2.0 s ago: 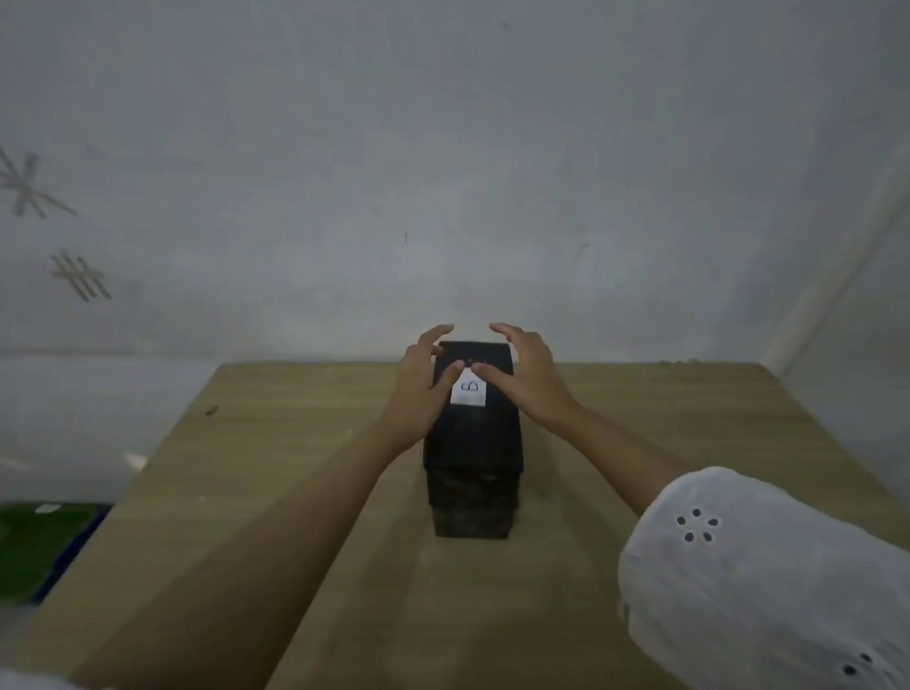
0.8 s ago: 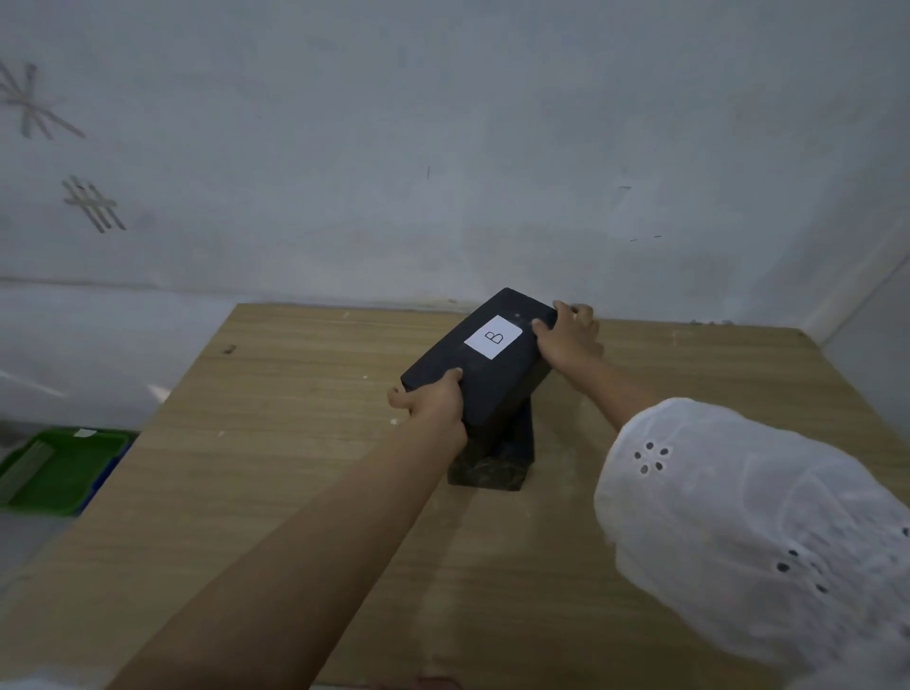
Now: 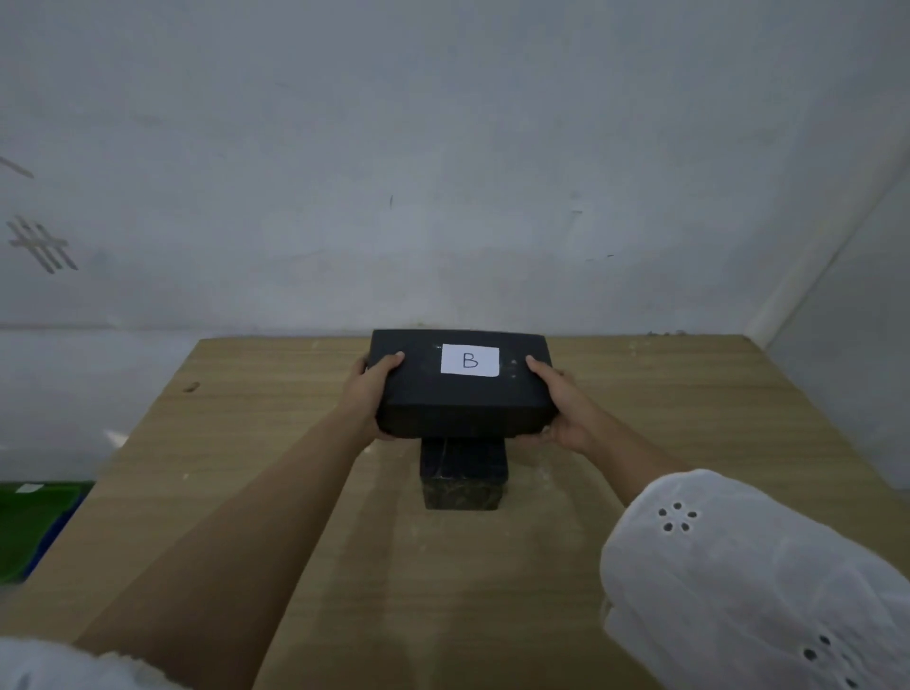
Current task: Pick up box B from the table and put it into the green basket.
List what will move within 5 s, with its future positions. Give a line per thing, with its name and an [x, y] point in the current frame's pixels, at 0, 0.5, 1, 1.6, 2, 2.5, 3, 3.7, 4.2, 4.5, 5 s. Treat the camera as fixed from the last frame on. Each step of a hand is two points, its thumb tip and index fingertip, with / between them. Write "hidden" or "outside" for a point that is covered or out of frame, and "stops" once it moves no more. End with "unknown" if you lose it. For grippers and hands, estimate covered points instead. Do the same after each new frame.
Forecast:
black box labeled B: [462, 381] [413, 176] [294, 241] outside outside outside outside outside outside outside outside
left hand: [407, 352]/[390, 353] [331, 175]/[308, 138] [226, 211]/[242, 220] outside outside outside outside outside outside outside outside
right hand: [520, 362]/[533, 376] [542, 165]/[546, 150] [442, 209]/[446, 239] [97, 295]/[126, 332] outside outside outside outside outside outside outside

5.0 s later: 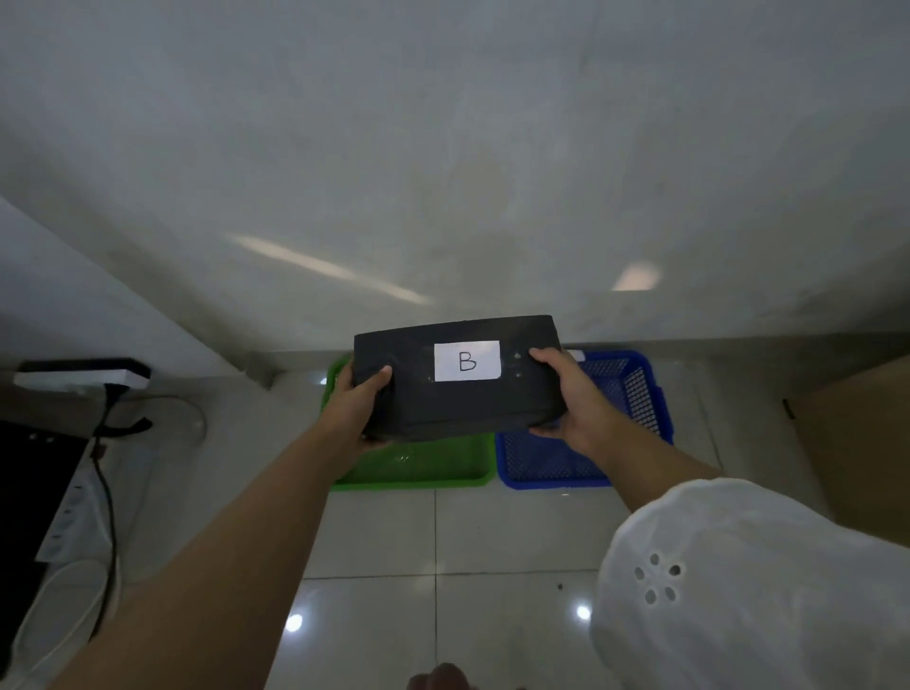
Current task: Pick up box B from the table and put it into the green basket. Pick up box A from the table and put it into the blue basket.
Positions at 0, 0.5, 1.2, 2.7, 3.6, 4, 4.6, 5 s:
black box labeled B: [458, 377] [405, 407] [402, 410] [405, 417] stops
left hand: [391, 370]/[376, 357] [352, 409]/[332, 402] [363, 420]/[347, 397] [294, 29]/outside unknown
right hand: [528, 354]/[527, 352] [459, 393]/[460, 385] [445, 399]/[452, 393] [443, 141]/[488, 12] unknown

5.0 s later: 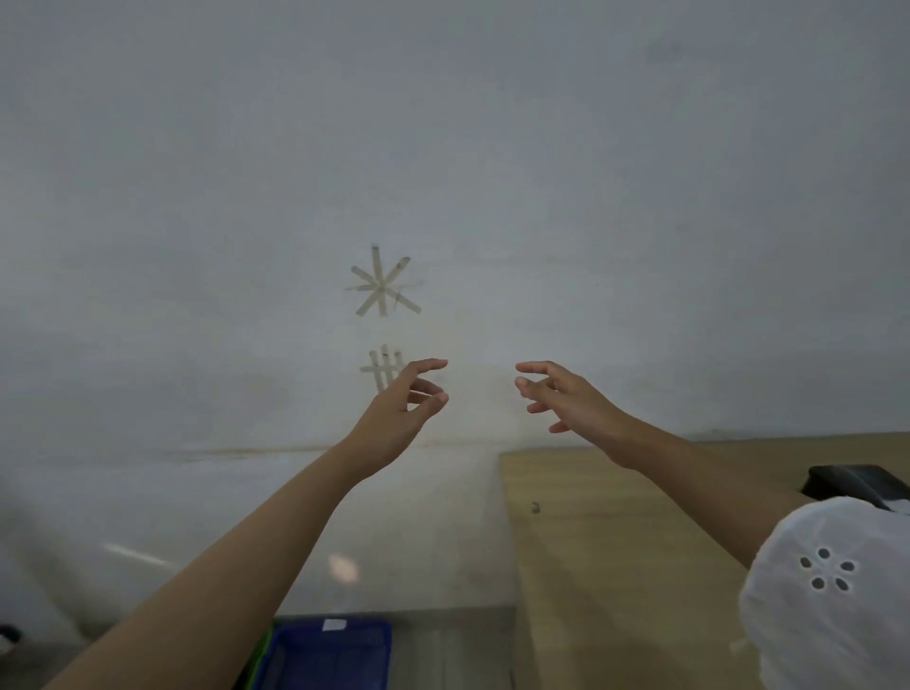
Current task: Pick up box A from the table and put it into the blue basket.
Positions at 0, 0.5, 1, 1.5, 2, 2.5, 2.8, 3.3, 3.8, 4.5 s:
black taped box labeled A: [857, 485] [857, 485] [857, 485] [857, 485] [882, 549] [866, 553] [875, 564] [875, 566] [878, 455] [852, 357]
left hand: [446, 390]/[452, 361] [641, 408]/[637, 379] [846, 464]/[831, 437] outside outside [873, 571]/[888, 532] [885, 542]/[874, 531] outside/[850, 497] outside/[882, 430] outside/[862, 359]
right hand: [518, 375]/[512, 367] [719, 403]/[699, 390] [885, 456]/[846, 424] outside/[896, 479] [877, 496]/[840, 463] outside/[901, 480] outside outside outside outside

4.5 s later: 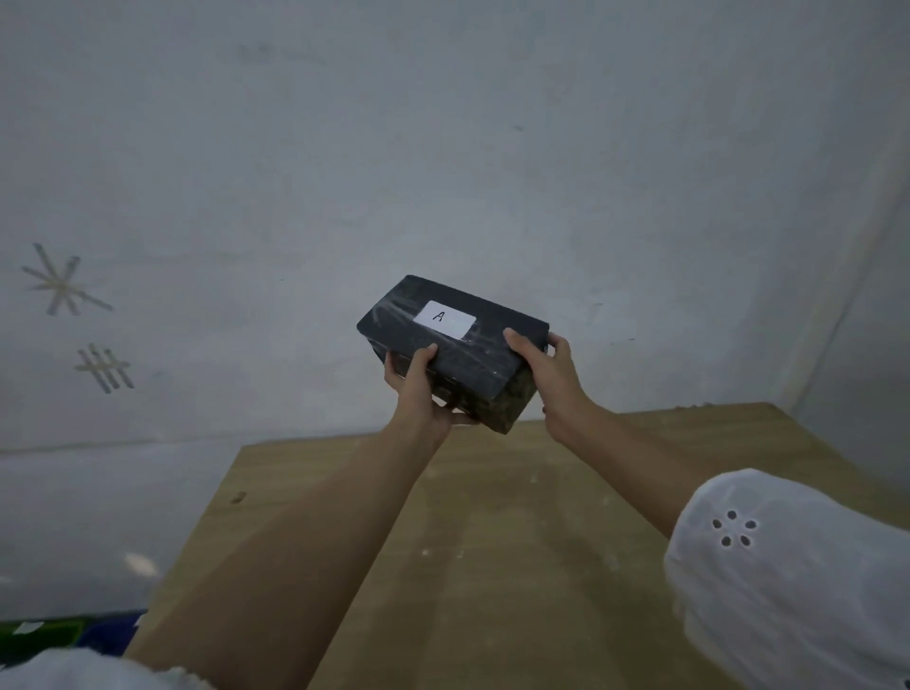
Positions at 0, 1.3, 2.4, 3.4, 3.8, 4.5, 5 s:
black taped box labeled A: [454, 346] [416, 400] [106, 494] outside outside outside [82, 604]
left hand: [446, 350]/[409, 349] [325, 387]/[337, 394] outside outside outside outside [8, 610]/[25, 592]
right hand: [498, 328]/[530, 331] [478, 353]/[462, 368] [154, 458]/[158, 460] outside outside [6, 526]/outside [105, 584]/[94, 595]

